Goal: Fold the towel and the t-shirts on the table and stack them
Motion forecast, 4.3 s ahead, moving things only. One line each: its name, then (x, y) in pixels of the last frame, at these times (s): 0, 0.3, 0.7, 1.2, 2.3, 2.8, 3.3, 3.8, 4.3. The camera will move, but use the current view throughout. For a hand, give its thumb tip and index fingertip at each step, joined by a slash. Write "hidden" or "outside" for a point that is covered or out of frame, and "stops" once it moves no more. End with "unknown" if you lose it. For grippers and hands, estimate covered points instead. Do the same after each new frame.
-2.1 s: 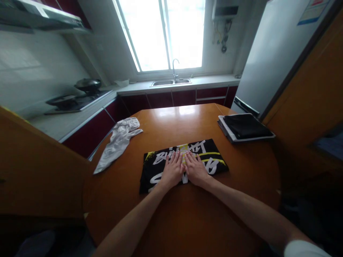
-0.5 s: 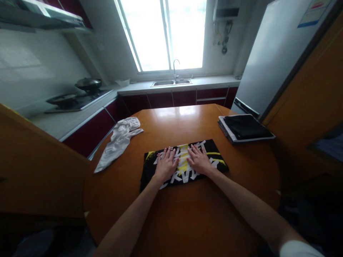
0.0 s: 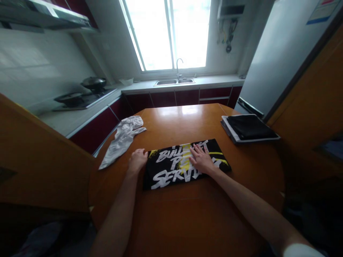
black printed t-shirt: (186, 163) (186, 163) (186, 164) (186, 164) (198, 160) (205, 159) stops
left hand: (147, 152)/(145, 150) (148, 151)/(146, 155) (152, 152)/(150, 155) (154, 155)/(154, 144) (180, 159)/(187, 155) (194, 170)/(198, 162) (197, 173)/(200, 163) (192, 164)/(195, 153) (195, 168)/(197, 158)
right hand: (190, 158)/(190, 148) (190, 158)/(190, 148) (190, 158)/(190, 148) (190, 157)/(190, 148) (203, 149)/(201, 148) (212, 151)/(209, 140) (214, 147)/(214, 139) (219, 141)/(218, 136) (207, 145)/(210, 138)

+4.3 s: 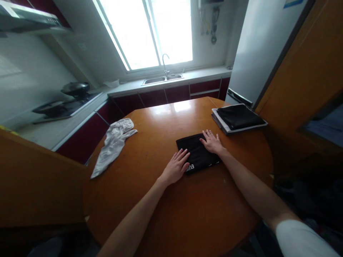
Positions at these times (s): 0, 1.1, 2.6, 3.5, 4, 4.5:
black printed t-shirt: (198, 152) (199, 152) (202, 150) (243, 124) (263, 119) (239, 114)
left hand: (188, 163)/(190, 153) (190, 146)/(189, 137) (190, 145)/(193, 142) (226, 135)/(216, 129) (246, 121)/(236, 112) (230, 111)/(224, 104)
right hand: (200, 139)/(202, 132) (195, 149)/(194, 140) (203, 142)/(206, 142) (241, 102)/(238, 98) (274, 97)/(269, 102) (250, 97)/(247, 102)

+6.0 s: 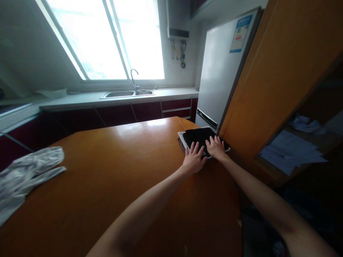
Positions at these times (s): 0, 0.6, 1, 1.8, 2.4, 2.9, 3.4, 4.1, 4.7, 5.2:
white t-shirt: (23, 178) (23, 178) (23, 178) (23, 178) (23, 178) (14, 202) (51, 195) (112, 191) (124, 187) (119, 199)
left hand: (207, 158)/(204, 147) (148, 184)/(152, 176) (123, 201)/(129, 190) (118, 212)/(121, 196) (111, 210)/(115, 198) outside (71, 215)/(76, 206) (46, 215)/(56, 203) unknown
right hand: (206, 140)/(209, 135) (180, 136)/(186, 130) (217, 137)/(221, 134) (134, 198)/(136, 185) (134, 198)/(137, 185) unknown

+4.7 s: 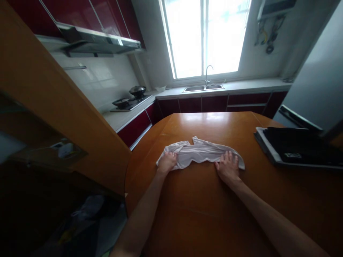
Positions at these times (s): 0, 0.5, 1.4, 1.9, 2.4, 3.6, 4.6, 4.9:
white t-shirt: (199, 153) (197, 160) (209, 176) (207, 175) (205, 170) (210, 153) (210, 147) (210, 164)
right hand: (218, 161)/(222, 155) (201, 175)/(199, 171) (243, 174)/(244, 178) (214, 138)/(218, 138) (222, 127)/(223, 128) (229, 121)/(230, 116) (230, 179)/(226, 184) (249, 203)/(252, 212)

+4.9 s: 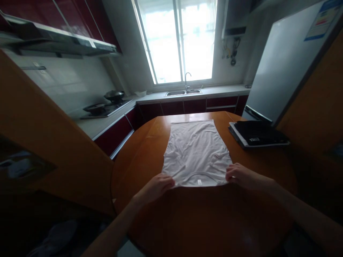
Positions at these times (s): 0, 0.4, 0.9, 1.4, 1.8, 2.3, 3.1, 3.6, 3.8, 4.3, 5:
white t-shirt: (196, 153) (196, 155) (198, 156) (198, 156) (197, 155) (198, 170) (197, 171) (196, 173) (195, 175) (196, 170) (195, 171)
left hand: (172, 183)/(172, 188) (180, 169)/(181, 165) (179, 167)/(178, 168) (144, 169)/(143, 166) (186, 194)/(188, 197) (186, 210)/(190, 209) (170, 170)/(166, 160) (184, 156)/(180, 148) (184, 148)/(182, 143) (188, 136)/(186, 133) (181, 131)/(180, 128)
right hand: (228, 179)/(231, 185) (215, 166)/(216, 165) (250, 155)/(249, 155) (241, 171)/(239, 172) (219, 191)/(218, 195) (223, 208)/(223, 214) (225, 168)/(226, 157) (207, 153)/(208, 146) (204, 146)/(205, 140) (195, 135)/(197, 131) (202, 129)/(203, 125)

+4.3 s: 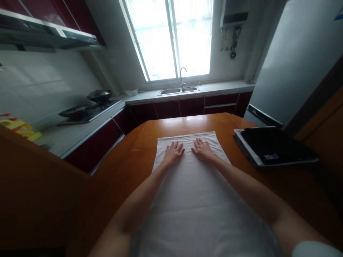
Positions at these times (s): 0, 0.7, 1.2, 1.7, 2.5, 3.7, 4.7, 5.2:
white t-shirt: (196, 196) (194, 196) (196, 197) (197, 212) (198, 214) (196, 205) (198, 206) (199, 208)
left hand: (183, 149)/(181, 143) (175, 141)/(174, 136) (178, 151)/(178, 145) (193, 212)/(197, 193) outside (183, 186)/(184, 175) (177, 182)/(178, 169) (176, 182)/(173, 171)
right hand: (193, 147)/(195, 140) (201, 137)/(202, 132) (201, 145)/(202, 139) (200, 194)/(194, 178) outside/(227, 243) (232, 178)/(235, 166) (227, 187)/(224, 171) (234, 181)/(230, 168)

